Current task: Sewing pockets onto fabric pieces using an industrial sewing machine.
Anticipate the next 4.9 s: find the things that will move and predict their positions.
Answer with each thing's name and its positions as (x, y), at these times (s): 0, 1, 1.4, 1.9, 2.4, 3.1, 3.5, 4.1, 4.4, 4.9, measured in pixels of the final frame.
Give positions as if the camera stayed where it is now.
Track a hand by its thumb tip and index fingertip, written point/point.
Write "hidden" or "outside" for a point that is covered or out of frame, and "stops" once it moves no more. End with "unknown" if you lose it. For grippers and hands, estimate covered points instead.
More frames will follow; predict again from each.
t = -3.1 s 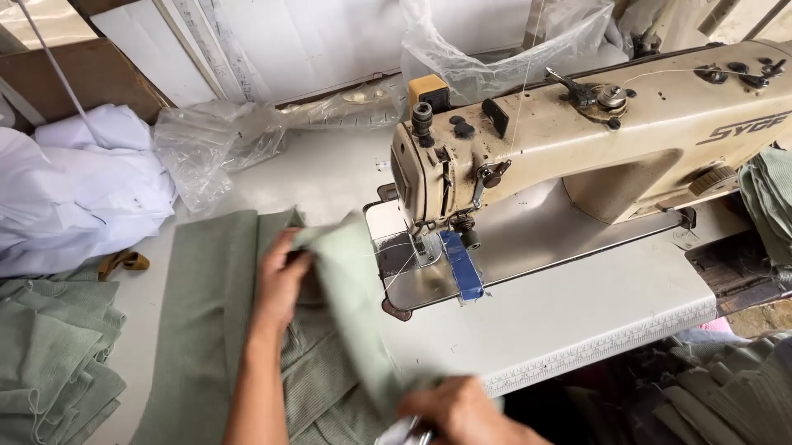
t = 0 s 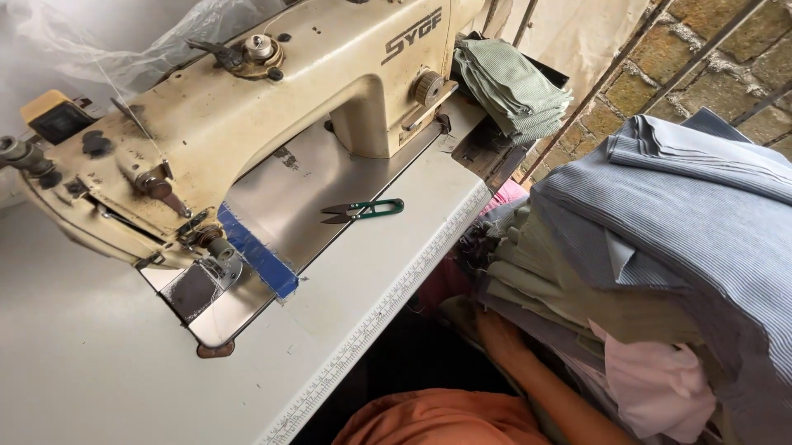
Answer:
green ribbed garment piece with white pocket bag: (468, 321) outside outside (129, 441) outside outside outside (289, 401) (291, 395) (308, 351)
right hand: (468, 309)/(465, 305) outside (194, 410)/(183, 387) (263, 289)/(254, 283) (180, 437)/(170, 427) outside/(139, 444) outside (311, 370)/(315, 355) (309, 366)/(313, 353) (293, 294)/(300, 286)

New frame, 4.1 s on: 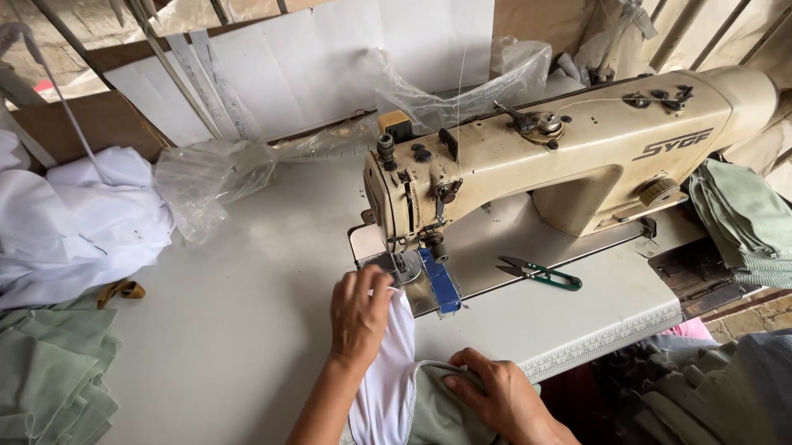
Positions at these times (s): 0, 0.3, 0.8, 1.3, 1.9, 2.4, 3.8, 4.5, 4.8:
green ribbed garment piece with white pocket bag: (421, 396) (423, 392) (455, 363) (463, 359) (463, 354) (465, 353) (437, 349) (426, 348) (428, 346)
left hand: (390, 292)/(385, 285) (380, 330)/(402, 297) (424, 298)/(408, 269) (430, 297)/(411, 266) (425, 296)/(413, 265) (426, 299)/(414, 266) (411, 319)/(398, 282) (393, 307)/(392, 273) (392, 306)/(392, 270)
right hand: (448, 381)/(452, 370) (448, 376)/(453, 368) (461, 309)/(467, 305) (460, 287)/(469, 292) (450, 270)/(453, 267) (432, 267)/(460, 271) (441, 291)/(423, 272) (430, 270)/(417, 265) (438, 260)/(463, 276)

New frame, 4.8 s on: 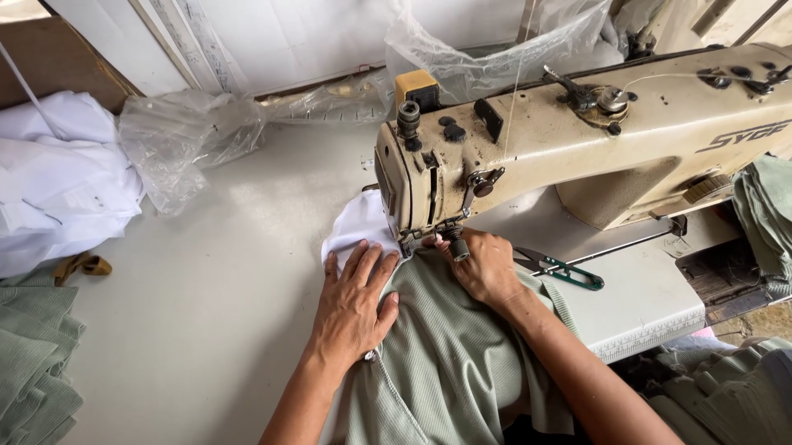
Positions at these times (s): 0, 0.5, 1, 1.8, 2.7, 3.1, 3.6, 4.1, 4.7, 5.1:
green ribbed garment piece with white pocket bag: (431, 340) (431, 344) (399, 383) (381, 398) (378, 400) (372, 406) (357, 394) (327, 361) (324, 367) (322, 386)
green-handled thread snips: (561, 269) (561, 269) (561, 269) (376, 298) (387, 280) (512, 298) stops
left hand: (394, 295)/(396, 255) (404, 291)/(391, 252) (364, 341)/(325, 294) (305, 289)/(294, 294) (297, 287)/(288, 247) (287, 278)/(277, 258) (272, 246)/(275, 241) outside outside outside
right hand: (447, 244)/(473, 263) (445, 253)/(473, 264) (431, 349)/(419, 321) (365, 306)/(374, 307) (380, 286)/(383, 283) (338, 325)/(348, 316) (369, 394)/(362, 376) (327, 306)/(320, 276) (420, 422)/(420, 370) (446, 413)/(445, 400)

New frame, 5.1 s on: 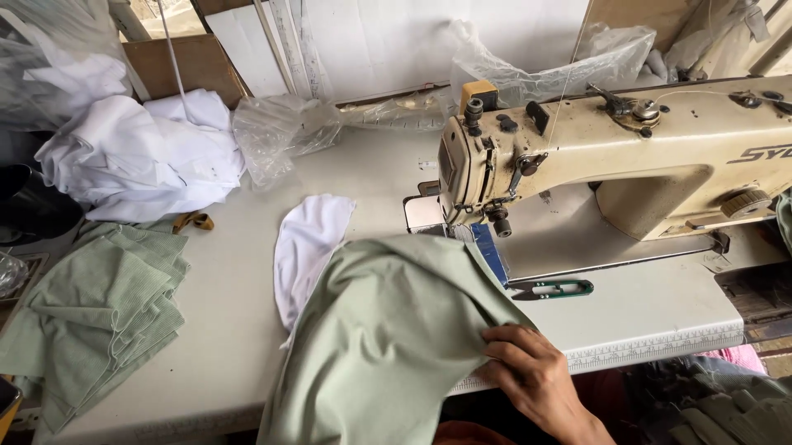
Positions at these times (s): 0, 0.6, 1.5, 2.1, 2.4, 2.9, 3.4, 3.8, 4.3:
green ribbed garment piece with white pocket bag: (377, 334) outside (416, 276) (439, 290) (453, 286) (438, 288) (465, 275) (485, 270) (453, 272)
right hand: (483, 363)/(484, 354) (703, 394)/(694, 364) (485, 224)/(505, 225) (612, 377)/(591, 352) (635, 322)/(601, 305) (505, 229)/(512, 206) (478, 298)/(481, 260) (496, 289)/(485, 260) (483, 308)/(474, 267)

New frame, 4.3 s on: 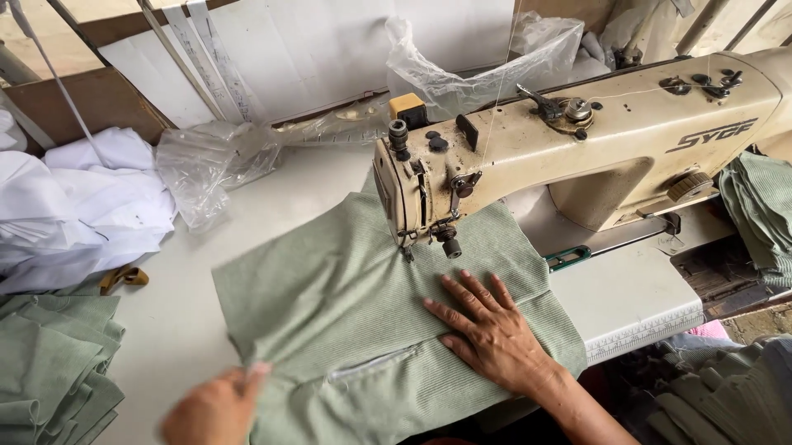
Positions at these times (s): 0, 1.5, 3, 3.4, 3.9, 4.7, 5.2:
green ribbed garment piece with white pocket bag: (390, 328) (438, 287) (438, 287) (438, 287) (438, 287) (398, 311) (397, 316)
green rectangular pocket flap: hidden (783, 207) (424, 370) (406, 335) (415, 345) (419, 344) (420, 355)
left hand: (262, 369)/(238, 381) (423, 343)/(414, 309) (400, 333)/(389, 334) (382, 286)/(376, 276) (398, 281)/(388, 278) (396, 281)/(389, 272) (432, 340)/(417, 301)
right hand: (442, 337)/(427, 295) outside (509, 432)/(449, 399) (460, 394)/(442, 376) (462, 408)/(452, 396) (456, 404)/(450, 393) (444, 373)/(444, 357)

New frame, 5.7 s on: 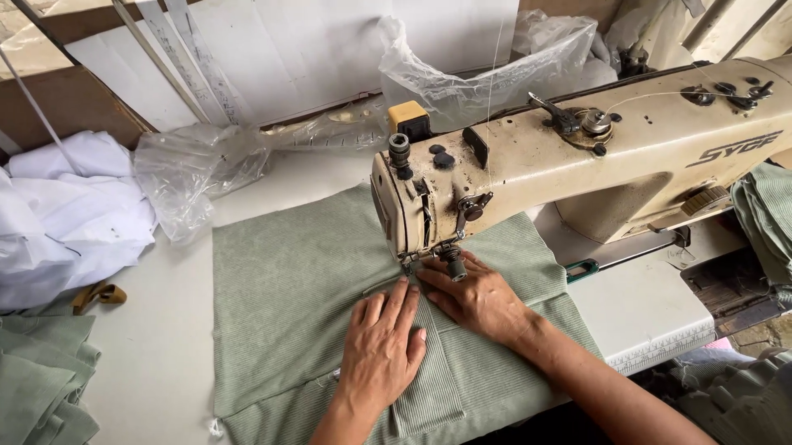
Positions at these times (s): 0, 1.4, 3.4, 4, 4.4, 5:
green rectangular pocket flap: (418, 352) (416, 351) (407, 340) stops
left hand: (425, 330)/(414, 291) (420, 328)/(420, 291) outside (169, 280)/(58, 273) (165, 274)/(63, 280) (164, 283)/(46, 283)
right hand: (428, 294)/(419, 272) (435, 260)/(420, 263) (435, 275)/(450, 266) (438, 276)/(459, 266) (439, 275)/(460, 261) (438, 276)/(456, 260)

